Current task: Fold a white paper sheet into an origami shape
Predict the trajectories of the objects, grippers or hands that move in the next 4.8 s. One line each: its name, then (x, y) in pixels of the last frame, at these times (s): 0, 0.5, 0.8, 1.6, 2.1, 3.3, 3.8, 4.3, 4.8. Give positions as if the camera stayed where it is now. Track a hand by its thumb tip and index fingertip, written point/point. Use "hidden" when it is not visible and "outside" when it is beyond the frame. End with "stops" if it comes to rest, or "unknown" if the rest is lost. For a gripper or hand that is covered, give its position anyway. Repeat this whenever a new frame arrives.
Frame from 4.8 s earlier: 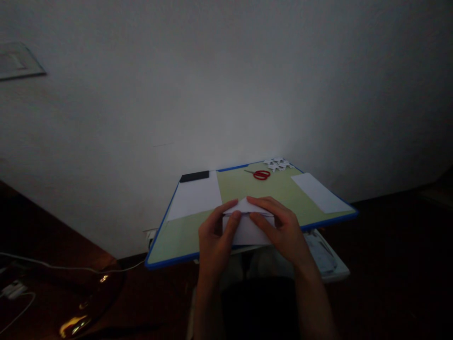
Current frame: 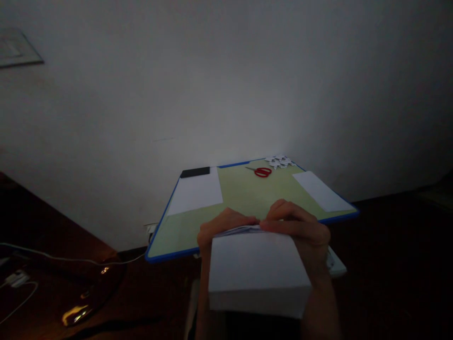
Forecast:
folded white origami paper: (258, 268) (252, 249) (249, 229) (249, 222) (252, 214) (252, 225) (255, 223) (259, 230) (252, 225)
right hand: (267, 233)/(262, 226) (268, 230)/(262, 223) (282, 228)/(259, 225) (259, 230)/(258, 209) (261, 219)/(260, 216) (263, 219)/(257, 217) (267, 208)/(262, 210) (265, 220)/(264, 219) (258, 222)/(257, 201)

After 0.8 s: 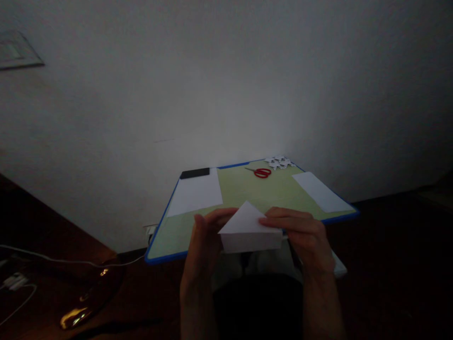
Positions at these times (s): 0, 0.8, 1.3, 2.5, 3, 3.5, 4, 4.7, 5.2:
folded white origami paper: (250, 229) (250, 222) (253, 214) (253, 225) (255, 223) (260, 230) (253, 225) (253, 235) (254, 221)
left hand: (202, 212)/(237, 213) (238, 216)/(237, 206) (248, 221)/(247, 218) (241, 219)/(245, 224) (243, 224)/(240, 226) (254, 227)/(255, 231) (248, 218)/(243, 224) (247, 227)/(244, 223) (240, 212)/(229, 215)
right hand: (283, 228)/(260, 225) (260, 230)/(258, 209) (262, 219)/(261, 216) (263, 219)/(258, 218) (267, 209)/(263, 210) (265, 221)/(265, 219) (258, 223)/(258, 202) (265, 215)/(262, 201) (266, 219)/(283, 172)

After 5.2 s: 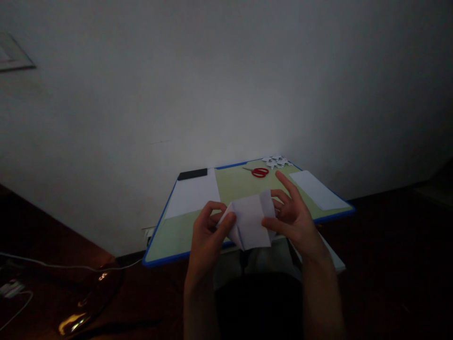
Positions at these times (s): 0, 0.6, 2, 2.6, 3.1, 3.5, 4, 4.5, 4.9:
folded white origami paper: (250, 221) (255, 219) (247, 227) (241, 215) (247, 215) (248, 220) (249, 220) (232, 214) (232, 212)
left hand: (236, 212)/(226, 216) (249, 219)/(234, 219) (233, 205)/(238, 209) (228, 204)/(226, 206) (240, 209)/(239, 205) (241, 208)/(244, 194) (249, 211)/(245, 198) (220, 198)/(217, 193) (209, 203)/(220, 194)
right hand: (262, 218)/(279, 172) (263, 209)/(270, 209) (265, 212)/(251, 209) (251, 210)/(264, 178) (249, 203)/(246, 199) (248, 204)/(252, 195) (265, 195)/(247, 199) (247, 221)/(246, 196) (244, 210)/(242, 197)

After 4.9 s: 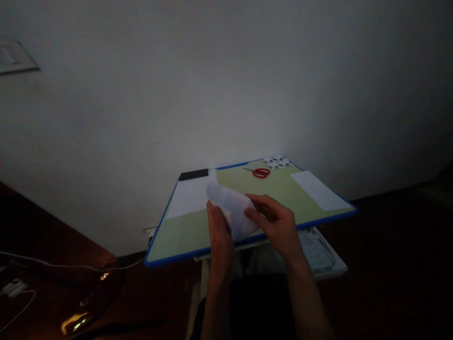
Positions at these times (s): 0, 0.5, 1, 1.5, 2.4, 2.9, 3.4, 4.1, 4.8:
folded white origami paper: (234, 212) (227, 216) (228, 219) (230, 219) (232, 221) (225, 222) (221, 220) (220, 221) (227, 224)
left hand: (211, 204)/(222, 195) (194, 213)/(205, 188) (209, 209)/(218, 194) (216, 215)/(223, 195) (217, 206)/(212, 199) (215, 202)/(203, 195) (215, 201)/(190, 199) (220, 202)/(199, 199) (220, 214)/(207, 195)
right hand: (245, 211)/(243, 198) (243, 215)/(239, 201) (241, 218)/(235, 204) (232, 220)/(236, 197) (259, 205)/(244, 185) (257, 210)/(244, 186) (231, 220)/(228, 219) (229, 215)/(229, 211) (234, 219)/(231, 212)

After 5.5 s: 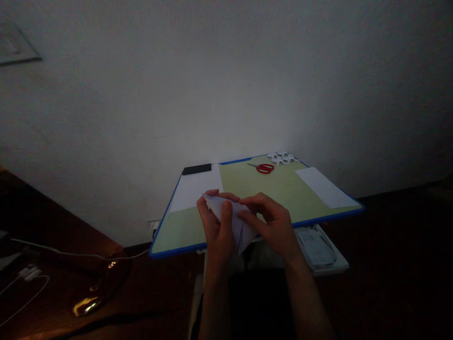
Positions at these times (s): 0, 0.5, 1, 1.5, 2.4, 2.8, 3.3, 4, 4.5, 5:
left hand: (227, 200)/(218, 195) (222, 197)/(216, 197) (223, 196)/(216, 198) (213, 199)/(218, 198) (201, 197)/(211, 199) (197, 200)/(208, 202) (195, 205)/(203, 204) (205, 200)/(215, 207) (201, 199)/(208, 210) (196, 201)/(203, 210)
right hand: (239, 213)/(239, 205) (238, 213)/(239, 208) (239, 211)/(240, 207) (243, 210)/(246, 211) (238, 212)/(240, 215) (236, 215)/(237, 219) (236, 216)/(238, 221) (243, 214)/(246, 216) (240, 215)/(243, 219) (239, 214)/(241, 218)

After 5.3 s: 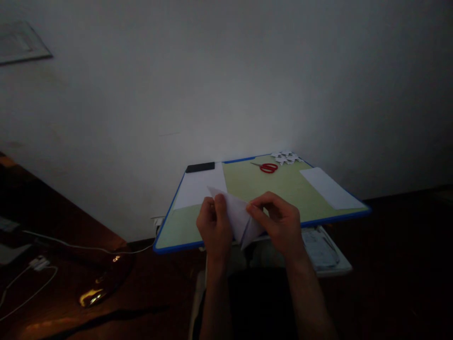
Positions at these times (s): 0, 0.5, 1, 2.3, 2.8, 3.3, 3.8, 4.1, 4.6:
folded white origami paper: (237, 217) (238, 214) (241, 210) (253, 197) (242, 204) (233, 213) (226, 220) (227, 223) (224, 227)
left hand: (224, 193)/(222, 216) (224, 193)/(224, 212) (230, 198)/(230, 214) (246, 202)/(242, 217) (237, 198)/(233, 215) (220, 197)/(220, 215) (204, 197)/(208, 206) (201, 197)/(208, 211) (186, 201)/(196, 201)
right hand: (248, 207)/(251, 211) (248, 204)/(250, 208) (251, 199)/(254, 203) (267, 191)/(270, 193) (255, 196)/(259, 198) (246, 204)/(248, 208) (236, 212)/(238, 216) (236, 213)/(239, 218) (232, 217)/(236, 221)

